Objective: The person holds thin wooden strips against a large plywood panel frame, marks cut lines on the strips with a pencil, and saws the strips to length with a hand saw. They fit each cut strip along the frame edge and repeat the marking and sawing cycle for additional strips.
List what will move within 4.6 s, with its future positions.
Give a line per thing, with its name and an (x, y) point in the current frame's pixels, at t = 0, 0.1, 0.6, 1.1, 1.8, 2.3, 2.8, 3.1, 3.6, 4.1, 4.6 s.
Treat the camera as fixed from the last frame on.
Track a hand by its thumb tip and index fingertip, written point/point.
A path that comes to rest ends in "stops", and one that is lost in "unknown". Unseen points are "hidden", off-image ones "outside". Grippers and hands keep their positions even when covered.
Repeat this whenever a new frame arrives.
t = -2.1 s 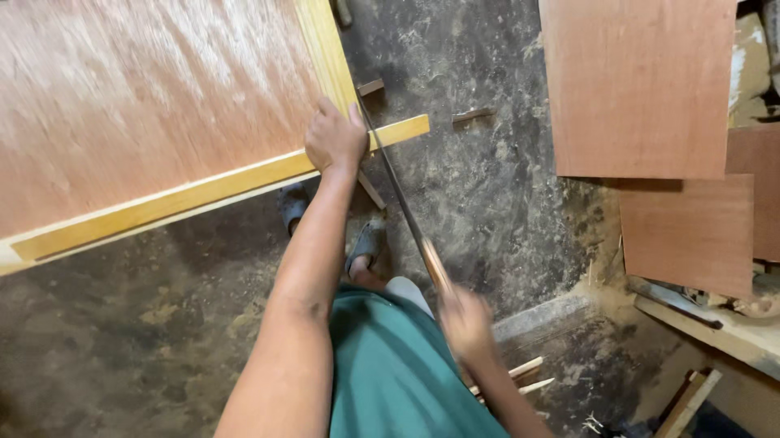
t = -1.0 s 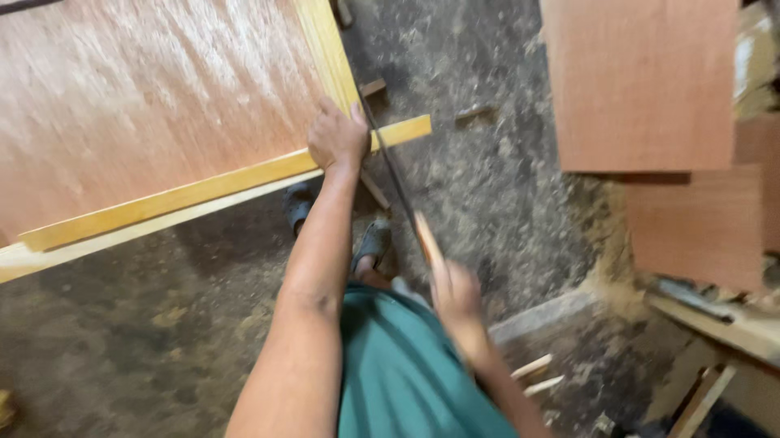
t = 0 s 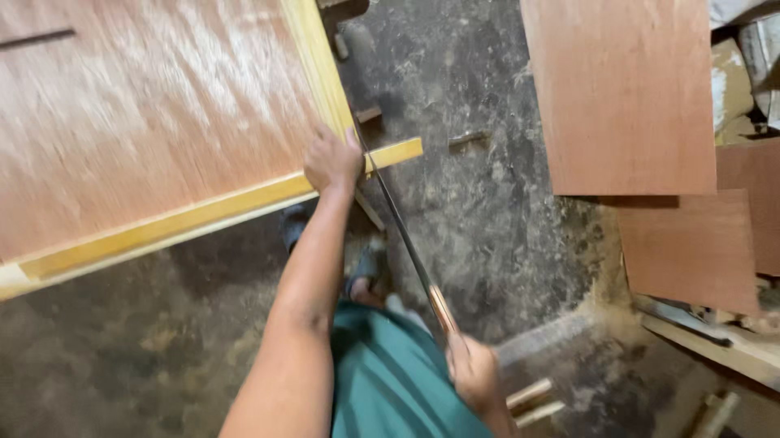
hand saw with orange and black handle: (416, 259) (417, 273) (416, 266) (414, 249) (404, 232) (401, 221) (395, 208) (384, 196) (418, 260) (424, 262) (437, 200)
shorter yellow wooden strip: (222, 208) (224, 209) (222, 206) (222, 208) (224, 209) (225, 211) (227, 212) (214, 192) (225, 209) (200, 207) (204, 192)
left hand: (351, 131)/(311, 126) (351, 126)/(320, 128) (347, 131)/(322, 134) (350, 132)/(324, 134) (350, 134)/(326, 138) (349, 133)/(325, 137) (348, 132)/(322, 134) (348, 135)/(321, 133) (348, 133)/(323, 133) (345, 123)/(310, 114) (240, 216)/(228, 172)
right hand: (447, 319)/(438, 339) (455, 344)/(451, 368) (463, 356)/(460, 378) (454, 317)/(450, 339) (442, 294)/(442, 311) (438, 283)/(436, 304) (435, 264)/(432, 276) (416, 251)/(413, 283) (456, 318)/(451, 338) (449, 293)/(448, 321) (460, 233)/(452, 263)

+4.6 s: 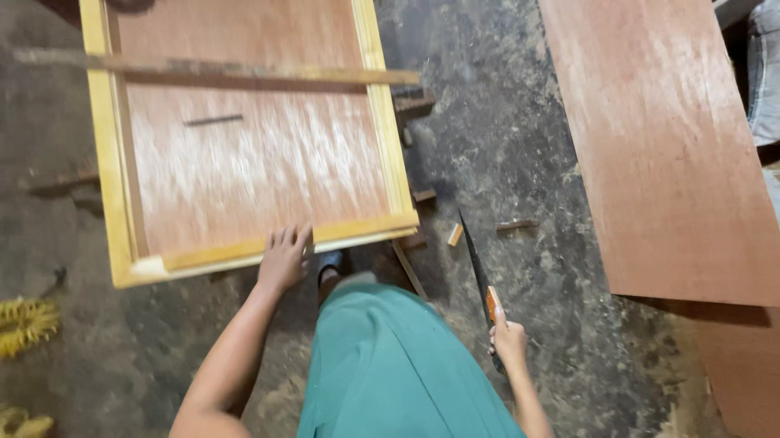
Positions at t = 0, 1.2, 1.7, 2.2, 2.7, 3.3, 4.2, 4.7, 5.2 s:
hand saw with orange and black handle: (479, 274) (474, 260) (330, 142) (318, 111) (328, 110) stops
shorter yellow wooden strip: (290, 241) (254, 55) stops
long wooden strip with one weathered face: (219, 69) (211, 103) (196, 257) (213, 240) (243, 234) (250, 245) (209, 239) (225, 234) (224, 201)
black pencil: (213, 119) (213, 119) (213, 119) (213, 119) (213, 119) (213, 119) (213, 119) (213, 119) (221, 149)
left hand: (313, 262)/(312, 226) (302, 130)/(288, 115) (299, 260)/(283, 256) (351, 252)/(335, 244) (340, 235)/(325, 231) (273, 253)/(262, 247) (114, 256)/(106, 221) (98, 292)/(92, 275) (132, 260)/(139, 250)
right hand: (498, 305)/(490, 335) (451, 313)/(434, 329) (355, 186)/(375, 172) (345, 149)/(358, 145) (376, 227)/(383, 205) (324, 240)/(325, 223) (322, 203)/(326, 198) (200, 129)/(199, 121) (223, 143)/(223, 139)

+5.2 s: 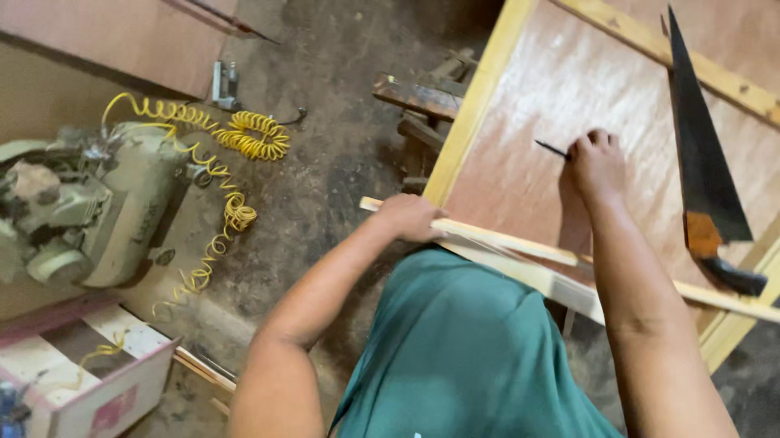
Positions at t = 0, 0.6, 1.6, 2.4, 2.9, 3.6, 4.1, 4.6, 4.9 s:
hand saw with orange and black handle: (704, 170) (704, 170) (704, 170) (704, 170) (704, 170) (690, 175) outside (708, 407) (721, 394)
long wooden strip with one weathered face: (573, 259) (570, 264) (543, 269) (487, 216) (525, 236) (584, 266) (543, 250) (532, 239) (555, 253)
black pencil: (561, 152) (567, 176) (519, 238) (458, 196) (503, 126) (606, 221) stops
left hand: (441, 236)/(442, 220) (477, 229)/(480, 230) (444, 219)/(458, 196) (393, 165)/(390, 150) unknown
right hand: (570, 149)/(572, 145) (572, 184)/(579, 177) (502, 257)/(523, 240) (454, 205)/(473, 210) (496, 139)/(493, 140) (695, 255)/(704, 245) outside outside outside

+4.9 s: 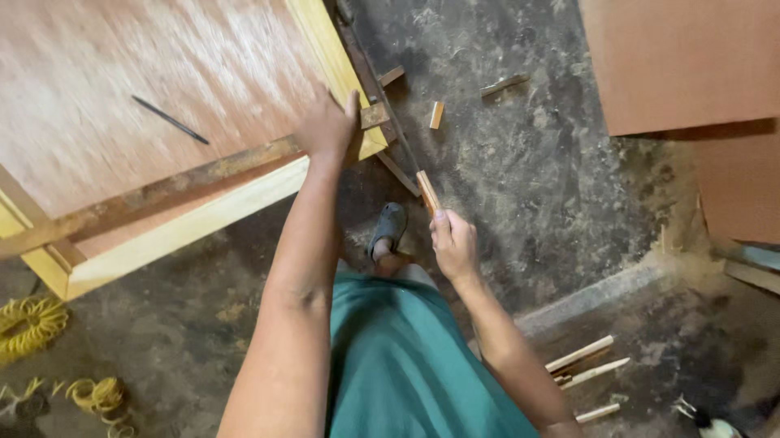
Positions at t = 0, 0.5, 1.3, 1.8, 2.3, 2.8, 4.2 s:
hand saw with orange and black handle: (406, 148) (405, 148) (423, 224) (411, 195) (408, 184) (410, 189) (406, 170)
long wooden strip with one weathered face: (195, 180) (212, 172) (220, 171) (216, 173) (218, 172) stops
left hand: (356, 87)/(312, 71) (370, 99)/(306, 71) (352, 101)/(316, 79) (357, 100)/(314, 76) (356, 100)/(314, 76) (355, 97)/(315, 73) (354, 96)/(325, 85)
right hand: (438, 208)/(432, 228) (435, 220)/(430, 239) (459, 283)/(452, 301) (451, 271)/(444, 287) (444, 258)/(441, 273) (446, 261)/(441, 278) (431, 234)/(431, 234)

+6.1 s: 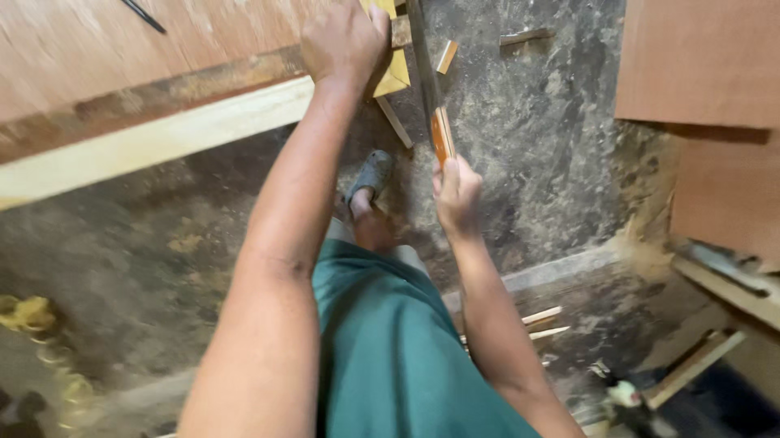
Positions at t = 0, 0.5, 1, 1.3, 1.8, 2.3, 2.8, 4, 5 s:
hand saw with orange and black handle: (429, 91) (432, 105) (433, 108) (446, 164) (447, 140) (440, 120) (450, 167) (483, 233) (485, 224)
long wooden strip with one weathered face: (201, 85) (209, 84) (210, 88) (213, 85) (214, 84) (210, 87) (212, 88) (223, 87) (221, 84)
left hand: (372, 6)/(353, 19) (373, 7)/(357, 23) (376, 11)/(357, 20) (372, 11)/(347, 9) (372, 7)/(353, 20) (372, 9)/outside (372, 8)/(357, 22) (368, 8)/(355, 23) outside/(352, 8)
right hand: (450, 175)/(438, 190) (453, 189)/(444, 199) (453, 201)/(450, 208) (460, 252)/(462, 251) (485, 225)/(470, 243) (478, 202)/(465, 222) (475, 266)/(477, 261) (525, 315)/(508, 312) (513, 305)/(510, 300)

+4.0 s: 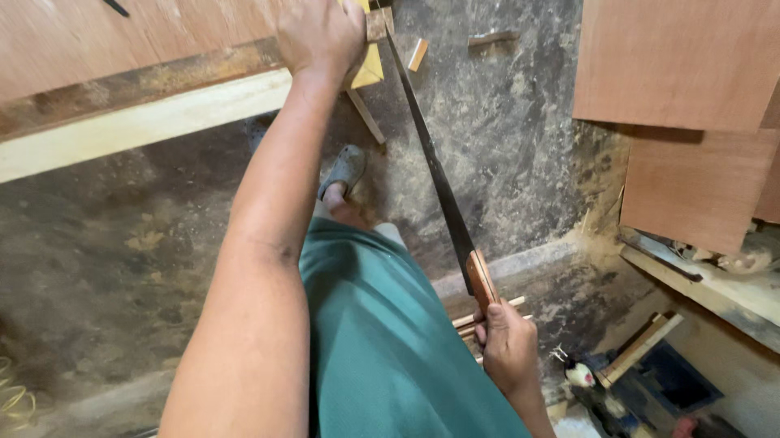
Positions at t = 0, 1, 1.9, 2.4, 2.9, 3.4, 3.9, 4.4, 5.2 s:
hand saw with orange and black handle: (453, 219) (456, 208) (434, 99) outside outside stops
long wooden strip with one weathered face: (193, 73) (191, 69) outside (30, 99) (107, 106) (69, 125) (26, 154) (34, 146) (28, 159)
black pencil: (116, 7) (116, 7) (116, 7) (116, 7) outside (187, 74) (159, 134) (189, 118) (197, 129)
left hand: (342, 1)/(328, 14) outside (218, 64)/(189, 32) outside outside outside outside outside outside
right hand: (492, 296)/(477, 295) (481, 285)/(478, 281) (430, 172)/(438, 158) outside outside (205, 83)/(173, 44) (168, 128)/(153, 107) (188, 123)/(171, 92) (191, 121)/(175, 98)

